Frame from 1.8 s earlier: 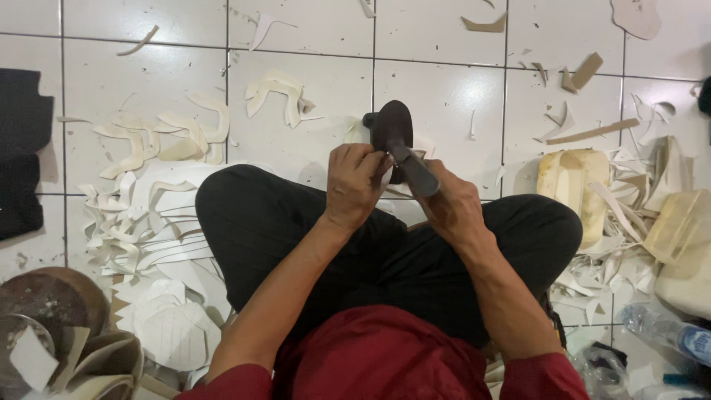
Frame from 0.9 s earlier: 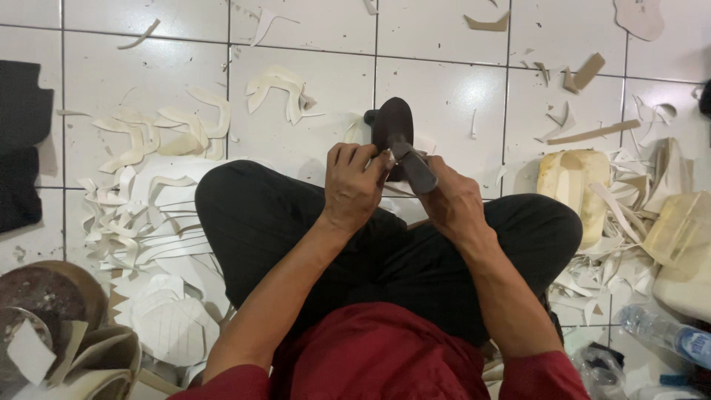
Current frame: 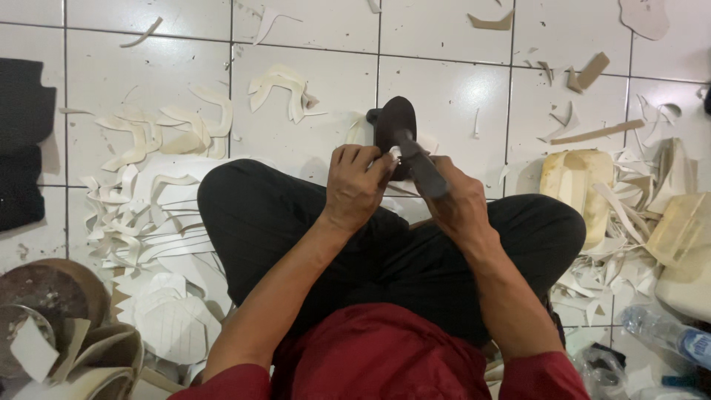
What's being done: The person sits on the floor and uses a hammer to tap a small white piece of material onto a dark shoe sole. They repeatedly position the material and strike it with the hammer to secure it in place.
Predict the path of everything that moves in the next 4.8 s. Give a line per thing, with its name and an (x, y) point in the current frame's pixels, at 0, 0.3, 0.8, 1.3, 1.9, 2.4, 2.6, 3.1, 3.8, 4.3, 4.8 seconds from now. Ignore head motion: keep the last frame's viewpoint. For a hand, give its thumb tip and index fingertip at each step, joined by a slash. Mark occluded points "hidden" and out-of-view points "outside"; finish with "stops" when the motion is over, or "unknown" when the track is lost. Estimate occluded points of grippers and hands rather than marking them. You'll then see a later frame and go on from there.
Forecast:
cobbler's hammer: (421, 166) (422, 167) (443, 153) (432, 153) (434, 158) (420, 165) (426, 165) (428, 156) (425, 157) (415, 165) (428, 154)
white folded strap piece: (394, 153) (394, 158) (408, 147) (401, 147) (402, 146) (393, 154) (396, 152) (399, 147) (396, 151) (415, 140) (401, 146)
right hand: (421, 181)/(430, 172) (416, 181)/(428, 178) (431, 167)/(443, 170) (429, 166)/(435, 154) (430, 174)/(439, 159) (427, 182)/(431, 171) (430, 184)/(433, 174) (430, 177)/(437, 165) (421, 173)/(432, 166) (420, 186)/(428, 176) (430, 174)/(436, 164)

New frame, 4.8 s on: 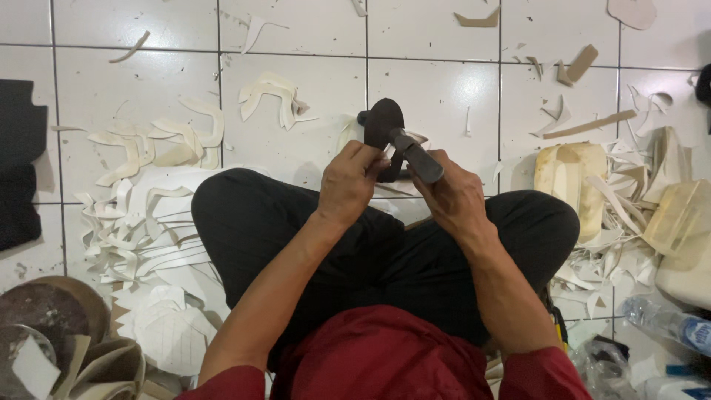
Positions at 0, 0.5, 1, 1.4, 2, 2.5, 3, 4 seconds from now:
cobbler's hammer: (417, 157) (407, 168) (404, 172) (415, 171) (403, 179) (426, 158) (468, 146) (444, 163)
white folded strap piece: (390, 150) (405, 138) (399, 139) (383, 157) (377, 163) (384, 157) (417, 173) (391, 196)
left hand: (388, 160)/(381, 160) (386, 160)/(376, 165) (384, 166)/(372, 165) (382, 166)/(374, 167) (380, 167)/(366, 174) (378, 163)/(371, 161) (417, 177)/(414, 184) (386, 193)/(389, 180)
right hand: (420, 176)/(425, 166) (418, 190)/(421, 179) (423, 185)/(422, 178) (412, 180)/(422, 172) (414, 189)/(411, 178) (403, 169)/(415, 169) (429, 158)/(444, 160) (413, 189)/(428, 177)

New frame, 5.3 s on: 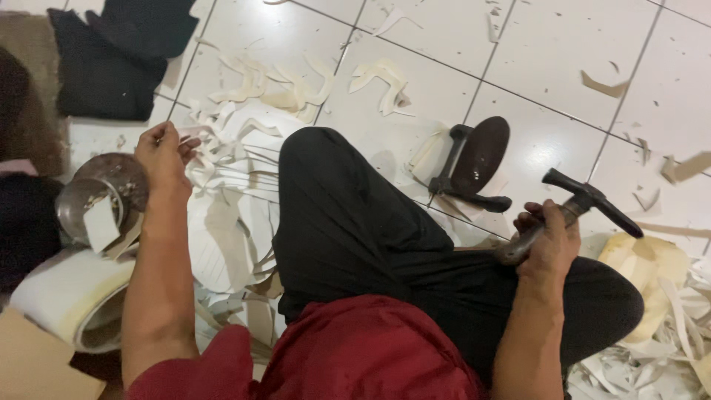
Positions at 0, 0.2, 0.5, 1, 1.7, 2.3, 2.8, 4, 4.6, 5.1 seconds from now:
cobbler's hammer: (575, 207) (573, 207) (574, 207) (571, 208) (567, 204) (568, 203) (565, 201) (555, 193) stops
cream U-shaped strap piece: (383, 70) (383, 70) (383, 70) (383, 70) (383, 70) (383, 70) (384, 71) (422, 80) stops
bunch of white folded straps: (209, 148) (209, 148) (209, 148) (204, 136) (212, 112) (383, 133) (374, 127) stops
left hand: (167, 123)/(167, 124) (159, 125)/(161, 124) (191, 135)/(189, 132) (229, 160)/(210, 148) (205, 128)/(201, 113) (378, 131)/(380, 128) (374, 111)/(366, 107) (350, 70)/(343, 60) (227, 109)/(212, 95) (260, 142)/(224, 109)
right hand: (547, 202)/(552, 209) (548, 203)/(549, 210) (548, 202)/(549, 209) (544, 203)/(548, 209) (542, 200)/(543, 204) (542, 199)/(547, 204) (539, 199)/(542, 204) (532, 188)/(534, 195) (531, 195)/(536, 201) (528, 194)/(534, 200)

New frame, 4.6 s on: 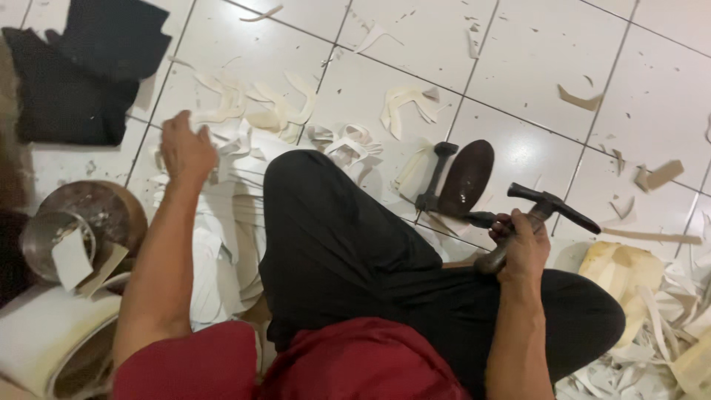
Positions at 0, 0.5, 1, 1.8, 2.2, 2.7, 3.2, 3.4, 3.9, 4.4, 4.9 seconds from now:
cobbler's hammer: (540, 213) (537, 212) (535, 212) (536, 210) (531, 202) (506, 188) (494, 177) (491, 190) (518, 206) (518, 204) (539, 221)
cream U-shaped strap piece: (404, 94) (404, 94) (404, 94) (404, 94) (412, 93) (407, 105) (398, 99) (396, 106) (411, 94) (410, 116) (425, 211)
small bunch of white folded straps: (231, 142) (231, 142) (227, 144) (334, 127) (326, 133) stops
dark sole-shaped iron shoe anvil: (467, 178) (467, 178) (467, 178) (467, 178) (467, 178) (462, 178) (467, 186) (464, 198) stops
left hand: (205, 130)/(188, 116) (240, 165)/(202, 131) (225, 152)/(225, 147) (378, 169)/(355, 158) (406, 116)/(408, 105) (394, 116)/(395, 97) (396, 116)/(394, 103) (391, 131)/(389, 94) (418, 96)/(421, 80) (420, 111)/(420, 104) (444, 214)/(449, 197)
right hand: (515, 212)/(520, 217) (513, 210)/(518, 216) (510, 211)/(515, 216) (513, 207)/(518, 214) (507, 201)/(510, 208) (480, 190)/(484, 193) (461, 189)/(466, 182) (459, 201)/(465, 192) (504, 197)/(498, 203) (500, 202)/(501, 209) (477, 231)/(511, 218)

